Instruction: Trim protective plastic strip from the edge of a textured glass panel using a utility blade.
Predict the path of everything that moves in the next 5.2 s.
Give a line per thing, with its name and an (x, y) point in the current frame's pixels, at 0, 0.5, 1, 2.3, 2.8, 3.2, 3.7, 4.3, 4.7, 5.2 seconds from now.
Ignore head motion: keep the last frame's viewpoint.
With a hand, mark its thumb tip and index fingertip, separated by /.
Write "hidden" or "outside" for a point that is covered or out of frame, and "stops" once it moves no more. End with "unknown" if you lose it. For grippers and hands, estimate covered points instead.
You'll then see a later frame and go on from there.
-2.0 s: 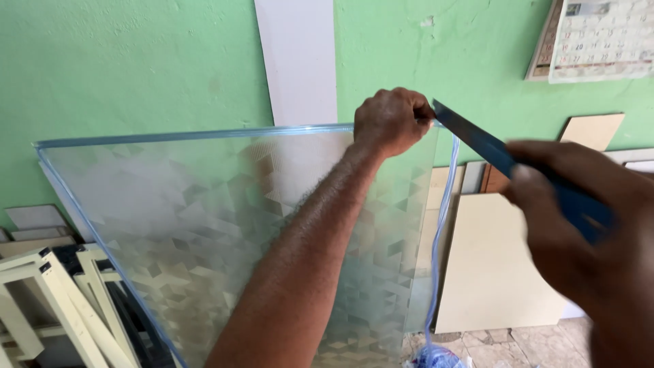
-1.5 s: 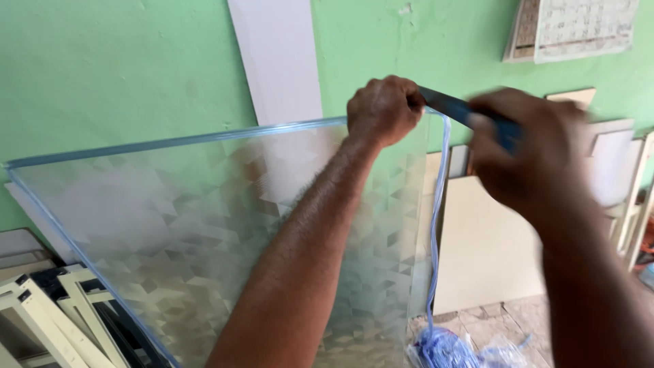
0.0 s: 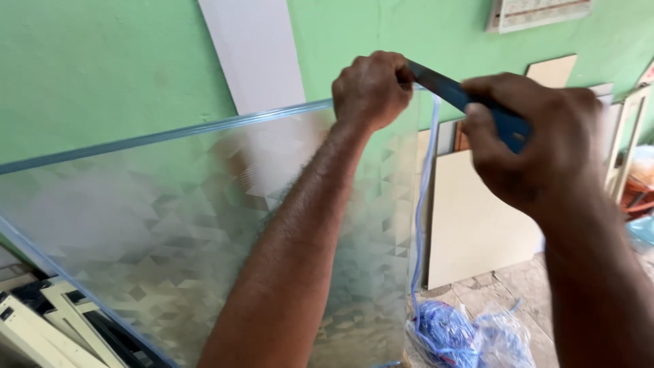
blue hacksaw blade: (462, 100) (477, 116) (494, 117) (457, 89) (485, 105) (483, 104) (463, 99) (470, 105) (492, 119) (483, 122)
right hand: (487, 114)/(483, 92) (493, 127)/(489, 98) (503, 128)/(502, 102) (482, 99)/(478, 77) (510, 119)/(505, 92) (509, 104)/(501, 83) (491, 106)/(482, 86) (490, 120)/(491, 94) (512, 124)/(506, 92) (495, 131)/(489, 104)

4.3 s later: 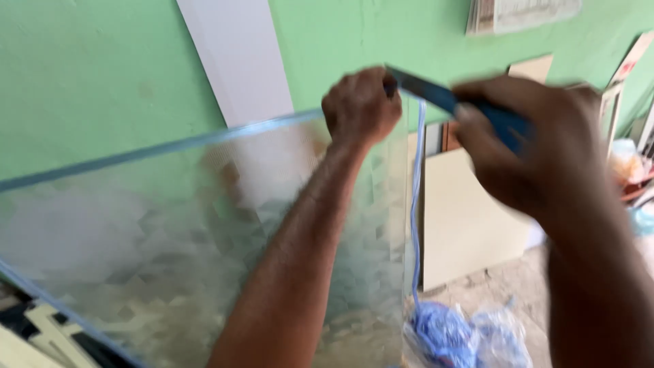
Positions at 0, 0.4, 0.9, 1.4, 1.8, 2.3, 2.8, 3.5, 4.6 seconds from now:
blue hacksaw blade: (452, 102) (473, 114) (465, 117) (444, 105) (447, 104) (434, 72) (424, 87) (430, 99) hidden
textured glass panel: (230, 250) (230, 249) (233, 248) (233, 250) (226, 248) (227, 249) (234, 237) (240, 250) (276, 259)
long translucent blue plastic strip: (419, 153) (420, 157) (421, 159) (422, 159) (422, 154) (425, 153) (457, 163) (450, 197) (414, 234)
left hand: (394, 90)/(389, 88) (393, 91)/(388, 90) (394, 94)/(389, 93) (397, 94)/(390, 91) (395, 87)/(389, 89) (402, 97)/(393, 95) (404, 118)/(394, 97) (398, 119)/(385, 103) (222, 201)/(180, 193)
right hand: (472, 116)/(471, 91) (492, 117)/(484, 88) (476, 126)/(469, 100) (464, 120)/(458, 98) (455, 110)/(448, 85) (446, 86)/(440, 68) (436, 90)/(433, 88) (426, 119)/(428, 117) (391, 305)/(392, 297)

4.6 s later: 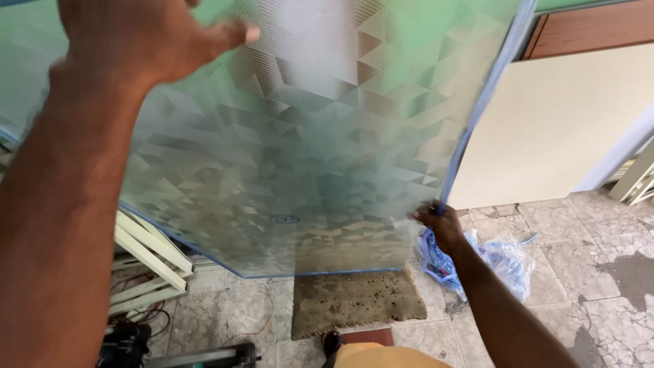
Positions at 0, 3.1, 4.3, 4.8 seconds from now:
textured glass panel: (301, 143) (250, 201) (233, 206) (235, 208)
long translucent blue plastic strip: (465, 143) (231, 165) (230, 157) (251, 161)
left hand: (237, 47)/(180, 25) (104, 221)/(87, 198) (147, 210)/(130, 195) (150, 209)/(140, 188)

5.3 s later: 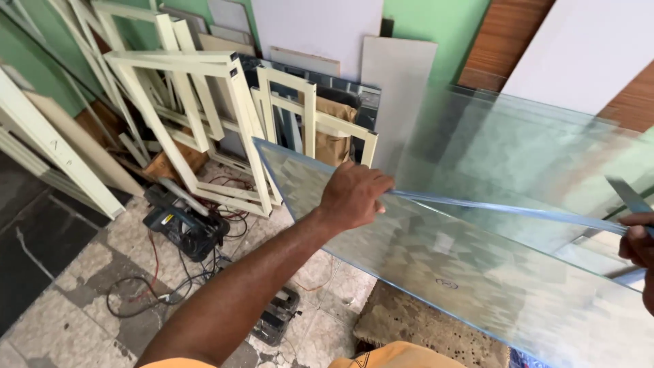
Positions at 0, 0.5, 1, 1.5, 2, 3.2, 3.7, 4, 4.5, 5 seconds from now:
blue hacksaw blade: (636, 204) (610, 214) (612, 219) (612, 214) (631, 207) outside outside outside outside outside
textured glass panel: (450, 256) (454, 262) (442, 262) (447, 264) (464, 264) (465, 262) (557, 304) (597, 323) (604, 329) (616, 343)
long translucent blue plastic strip: (501, 209) (505, 219) (499, 225) (499, 221) (530, 235) (619, 285) outside outside outside outside
left hand: (384, 212)/(387, 191) (403, 219)/(403, 196) (397, 217)/(402, 200) (399, 230)/(404, 199) (463, 235)/(460, 223) (533, 274)/(536, 264) (575, 291)/(573, 269) (630, 310)/(628, 285) outside outside
right hand: (626, 225)/(626, 237) (602, 243)/(608, 242) (605, 241)/(602, 247) (599, 233)/(595, 234) (602, 235)/(603, 230) outside outside outside outside outside

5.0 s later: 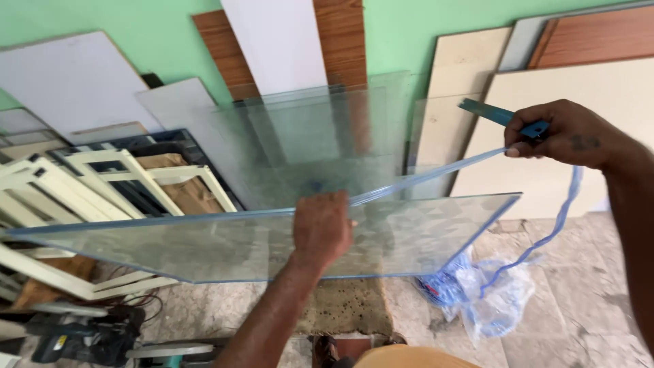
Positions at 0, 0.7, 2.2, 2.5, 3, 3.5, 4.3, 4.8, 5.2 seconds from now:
blue hacksaw blade: (503, 117) (506, 143) (526, 138) (523, 140) (523, 139) outside (527, 166) (513, 124) (532, 179)
textured glass panel: (296, 243) (310, 237) (327, 220) (319, 222) (319, 220) (324, 220) (331, 219) (329, 219) (325, 217)
long translucent blue plastic strip: (429, 175) (468, 181) (512, 179) (495, 178) (500, 178) (523, 160) (528, 165) (509, 176) (522, 165)
left hand: (356, 218)/(344, 200) (421, 210)/(411, 195) (482, 189)/(494, 162) (458, 198)/(449, 171) (420, 208)/(406, 180) (515, 160)/(514, 159) (510, 161)/(509, 156) (508, 161)/(510, 158) (510, 164)/(507, 161)
right hand: (509, 155)/(513, 146) (517, 171)/(517, 165) (523, 179)/(524, 171) (522, 179)/(521, 171) (525, 175)/(525, 169) (577, 212)/(569, 192) (542, 235)/(546, 196) (528, 184)/(526, 147) (565, 246)/(549, 200)

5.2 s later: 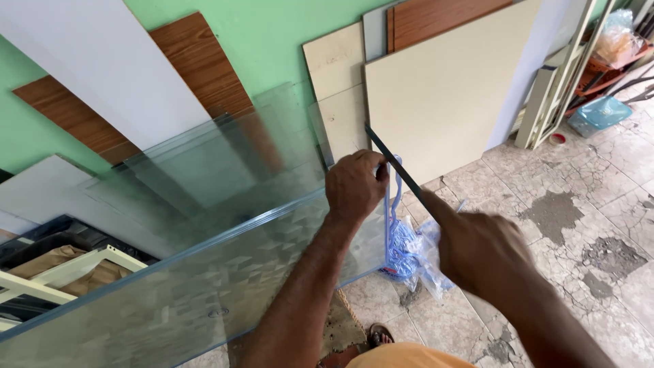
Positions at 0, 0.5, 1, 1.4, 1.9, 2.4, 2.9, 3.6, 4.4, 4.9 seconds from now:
blue hacksaw blade: (406, 178) (407, 182) (388, 132) (396, 121) (396, 158) (378, 146) (386, 155) (431, 196) (394, 165) (386, 172)
textured glass panel: (225, 291) (226, 292) (224, 290) (229, 294) (226, 290) (234, 290) (258, 289) (268, 281) (284, 282) (285, 280)
long translucent blue plastic strip: (396, 164) (398, 167) (402, 166) (404, 164) (400, 181) (395, 185) (402, 192) (406, 195) (408, 213) (402, 200)
left hand: (387, 166)/(383, 164) (388, 166)/(383, 164) (393, 172)/(386, 165) (393, 168)/(387, 165) (391, 169)/(386, 168) (390, 170)/(384, 169) (390, 172)/(386, 168) (389, 174)/(385, 171) (395, 178)/(390, 174) (396, 180)/(394, 174)
right hand: (451, 233)/(427, 191) (452, 241)/(426, 195) (416, 172)/(400, 160) (418, 170)/(416, 140) (435, 199)/(418, 172) (409, 175)/(391, 161) (412, 179)/(397, 169) (459, 229)/(441, 201) (425, 210)/(407, 185) (425, 177)/(399, 168)

